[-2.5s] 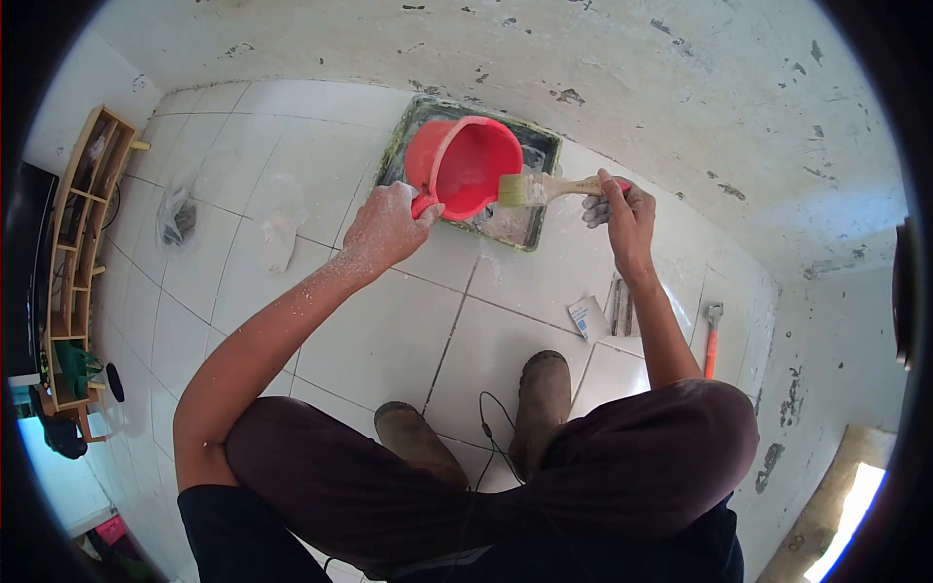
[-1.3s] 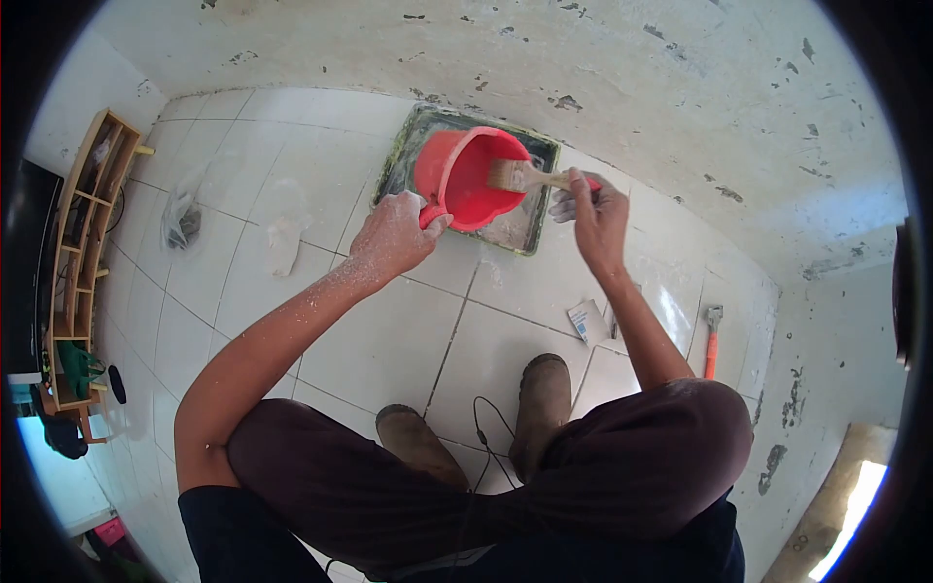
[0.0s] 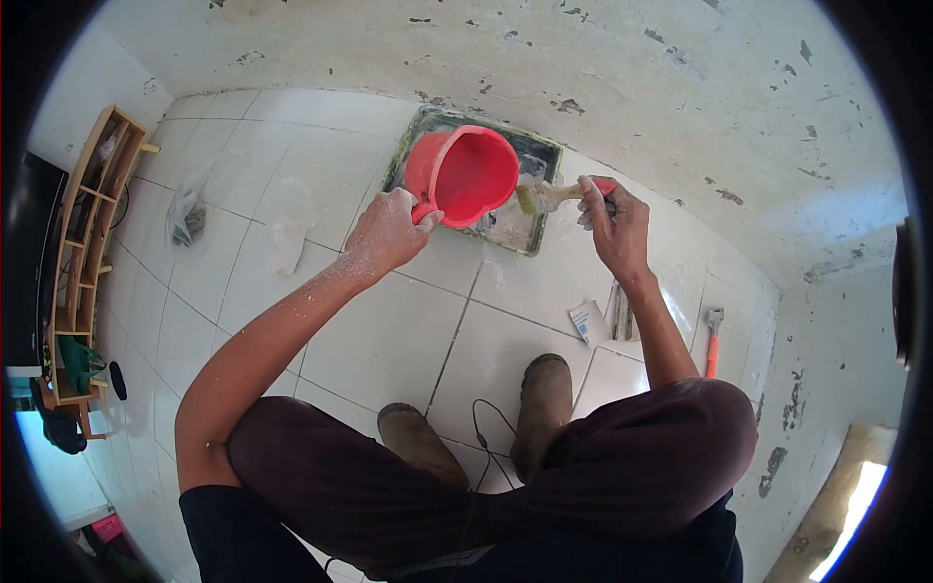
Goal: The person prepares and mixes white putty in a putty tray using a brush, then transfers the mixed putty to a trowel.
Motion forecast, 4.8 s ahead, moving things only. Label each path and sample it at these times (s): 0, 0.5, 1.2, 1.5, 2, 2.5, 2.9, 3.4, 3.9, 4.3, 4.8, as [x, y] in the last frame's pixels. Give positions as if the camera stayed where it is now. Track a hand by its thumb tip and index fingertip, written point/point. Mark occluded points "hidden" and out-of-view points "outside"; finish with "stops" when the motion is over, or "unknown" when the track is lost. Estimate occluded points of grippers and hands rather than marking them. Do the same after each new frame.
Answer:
red plastic water dipper: [462, 176] [462, 177] [410, 212] [422, 286] [446, 299] [446, 299] [446, 298] [448, 302] [433, 262] [451, 174] [496, 175]
paintbrush with red-tipped handle: [561, 192] [567, 188] [528, 203] [520, 212] [526, 210] [524, 213] [517, 222] [527, 216] [546, 212] stops
left hand: [437, 215]/[413, 220] [438, 215]/[412, 222] [383, 260]/[367, 289] [395, 324]/[384, 348] [423, 336]/[411, 354] [423, 335]/[411, 351] [423, 335]/[409, 353] [425, 340]/[413, 353] [399, 306]/[389, 315] [407, 213]/[380, 227] [458, 208]/[433, 211]
right hand: [585, 182]/[583, 188] [592, 177]/[589, 183] [529, 201]/[536, 200] [520, 216]/[526, 212] [523, 208]/[533, 211] [527, 212]/[532, 207] [520, 225]/[523, 218] [525, 215]/[536, 220] [551, 208]/[560, 218] [564, 201]/[568, 211] [595, 179]/[600, 172]

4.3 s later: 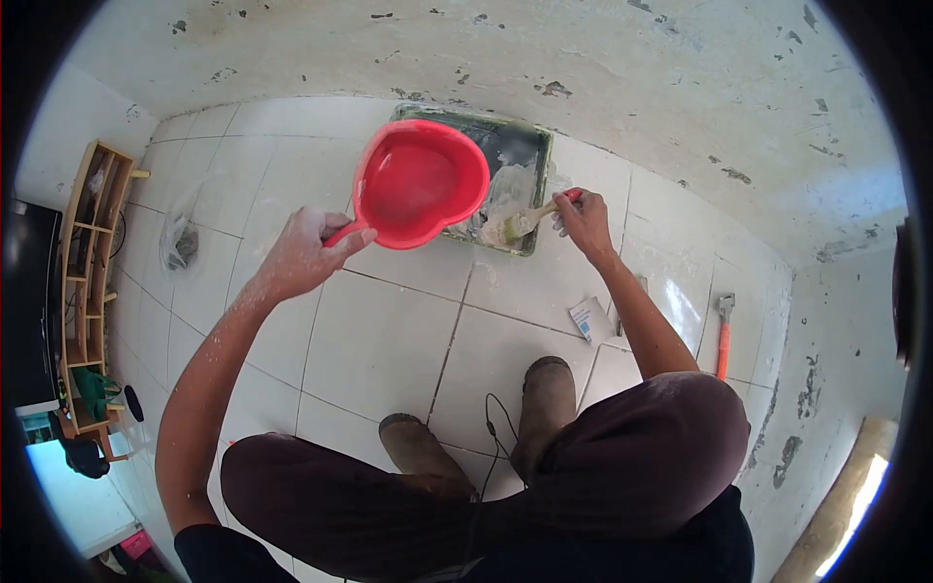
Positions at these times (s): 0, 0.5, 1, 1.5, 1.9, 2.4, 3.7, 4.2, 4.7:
red plastic water dipper: [418, 185] [471, 180] [467, 176] [464, 179] [467, 180] [455, 186] [451, 190] [454, 188] [466, 190]
left hand: [374, 236]/[350, 250] [430, 221]/[406, 225] [431, 220]/[402, 229] [426, 223]/[399, 227] [429, 225]/[398, 228] [415, 232]/[389, 239] [413, 229]/[389, 233] [420, 227]/[397, 230] [430, 227]/[405, 228]
right hand: [555, 195]/[561, 205] [584, 171]/[591, 163] [528, 184]/[530, 178] [529, 187]/[534, 180] [532, 190]/[535, 184] [567, 194]/[596, 216] [529, 220]/[538, 223] [531, 212]/[538, 213] [546, 206]/[552, 212]

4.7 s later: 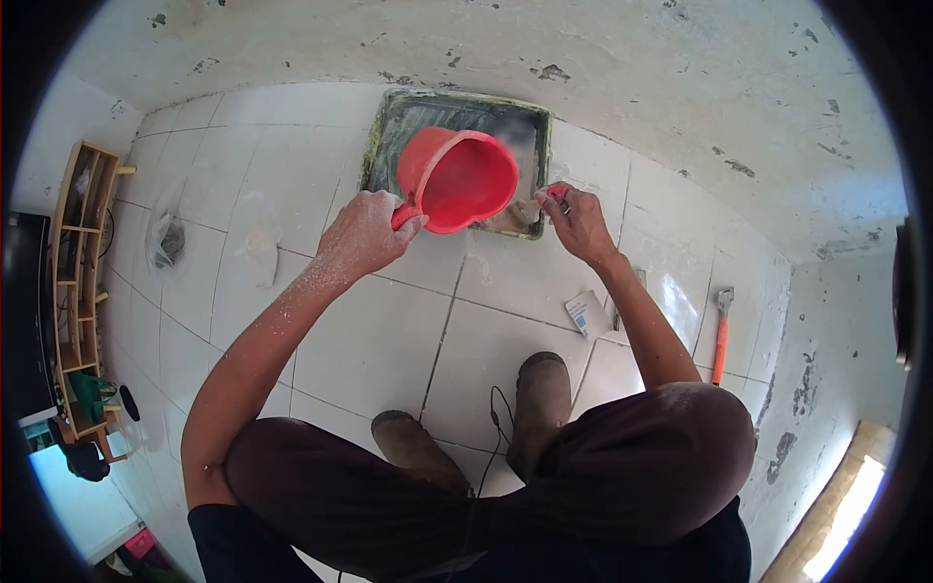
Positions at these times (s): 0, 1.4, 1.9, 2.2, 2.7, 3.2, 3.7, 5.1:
red plastic water dipper: [456, 181] [441, 168] [398, 303] [408, 306] stops
paintbrush with red-tipped handle: [539, 203] [538, 185] [532, 191] [520, 204] [512, 207] [536, 187] [539, 181] [525, 192]
left hand: [417, 222]/[392, 223] [400, 213]/[372, 237] [368, 342]/[361, 361] [380, 347]/[373, 363] [371, 220]/[337, 193] [399, 216]/[358, 176] [397, 216]/[358, 175] [391, 213]/[362, 173]
right hand: [542, 198]/[548, 203] [542, 187]/[546, 189] [531, 198]/[536, 194] [517, 195]/[530, 199] [515, 199]/[527, 200] [530, 183]/[539, 185] [531, 177]/[539, 180] [525, 183]/[537, 190]

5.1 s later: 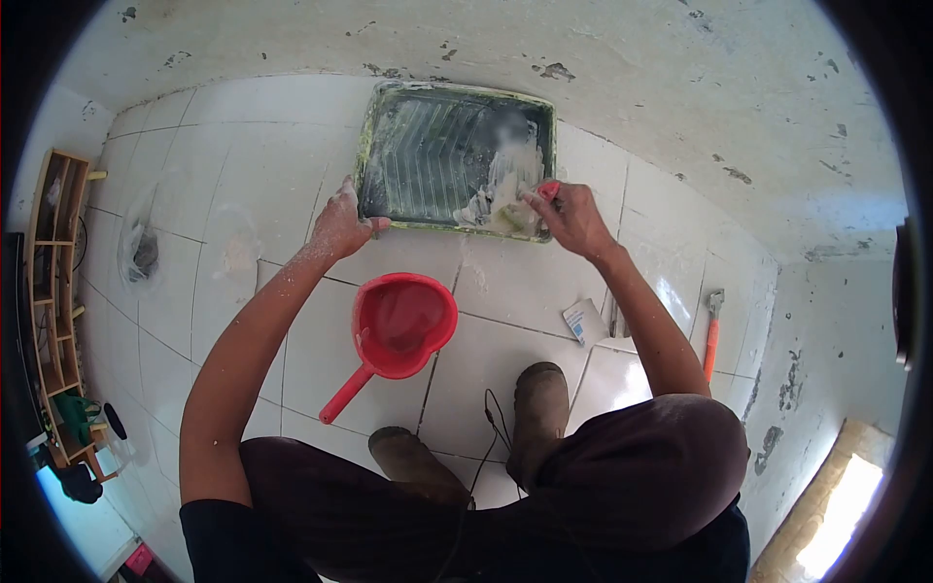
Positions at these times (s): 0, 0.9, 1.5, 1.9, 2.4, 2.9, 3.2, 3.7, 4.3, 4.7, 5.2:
right hand: [533, 195]/[543, 201] [536, 197]/[546, 204] [537, 189]/[549, 200] [540, 191]/[548, 199] [533, 204]/[536, 197] [529, 220]/[529, 208] [539, 201]/[548, 203] [533, 198]/[546, 206] [529, 205]/[534, 203] [530, 202]/[539, 201] [537, 194]/[546, 202]

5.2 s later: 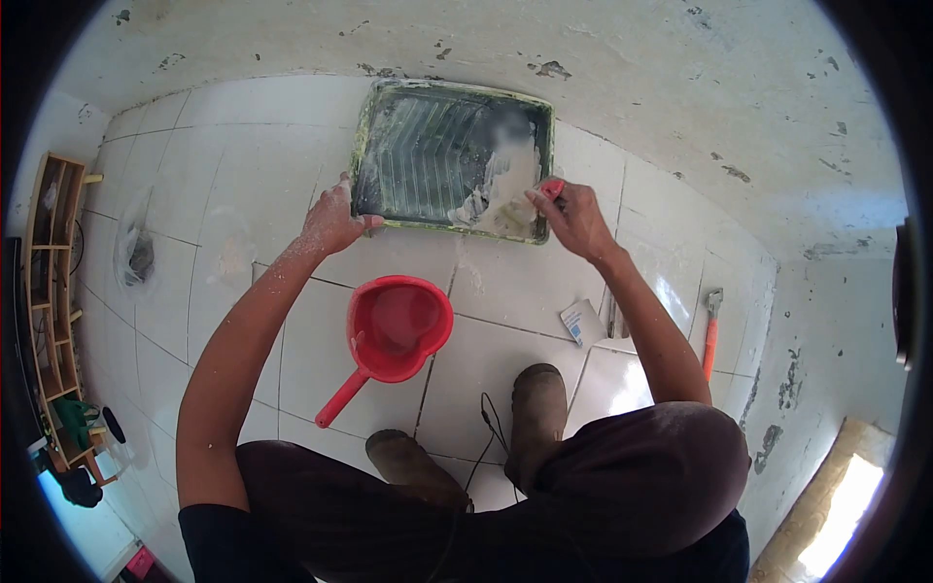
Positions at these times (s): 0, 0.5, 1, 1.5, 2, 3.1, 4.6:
paintbrush with red-tipped handle: [531, 203] [524, 208] [536, 199] [533, 176] [529, 189] [543, 196] [543, 207]
right hand: [533, 195]/[542, 202] [535, 197]/[544, 205] [537, 193]/[545, 198] [532, 181]/[539, 175] [530, 192]/[538, 185] [539, 192]/[551, 202] [551, 194]/[560, 212]

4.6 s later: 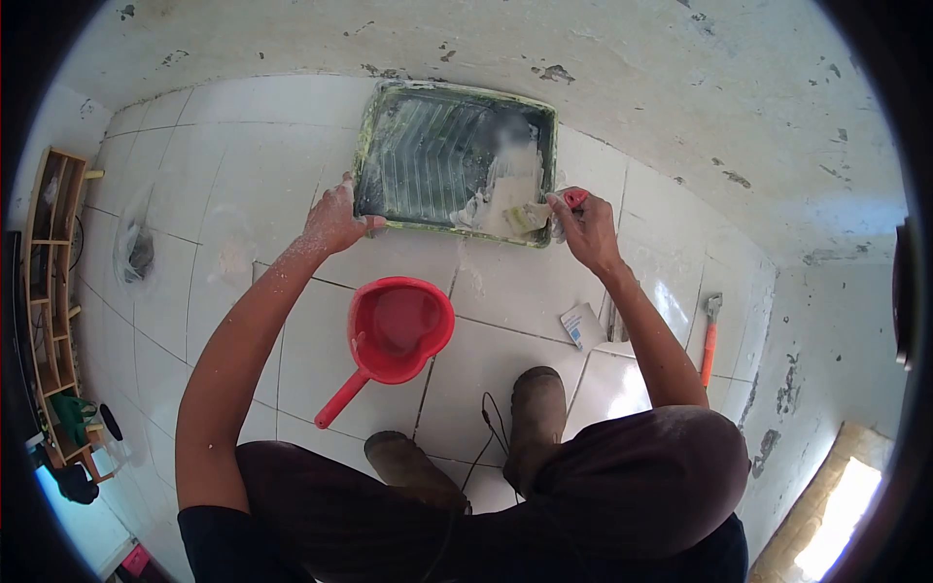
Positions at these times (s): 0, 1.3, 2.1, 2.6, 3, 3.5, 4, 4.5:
paintbrush with red-tipped handle: [547, 210] [508, 214] [502, 230] [514, 223] [523, 216] [533, 220] stops
clear plastic bag of white powder: [230, 259] [230, 259] [230, 259] [230, 259] [230, 259] [230, 259] [234, 273] [260, 268]
right hand: [555, 197]/[563, 214] [513, 222]/[514, 209] [498, 230]/[506, 232] [515, 217]/[523, 225] [529, 204]/[539, 219] [547, 205]/[549, 225] [542, 216]/[548, 216] [556, 205]/[567, 186]

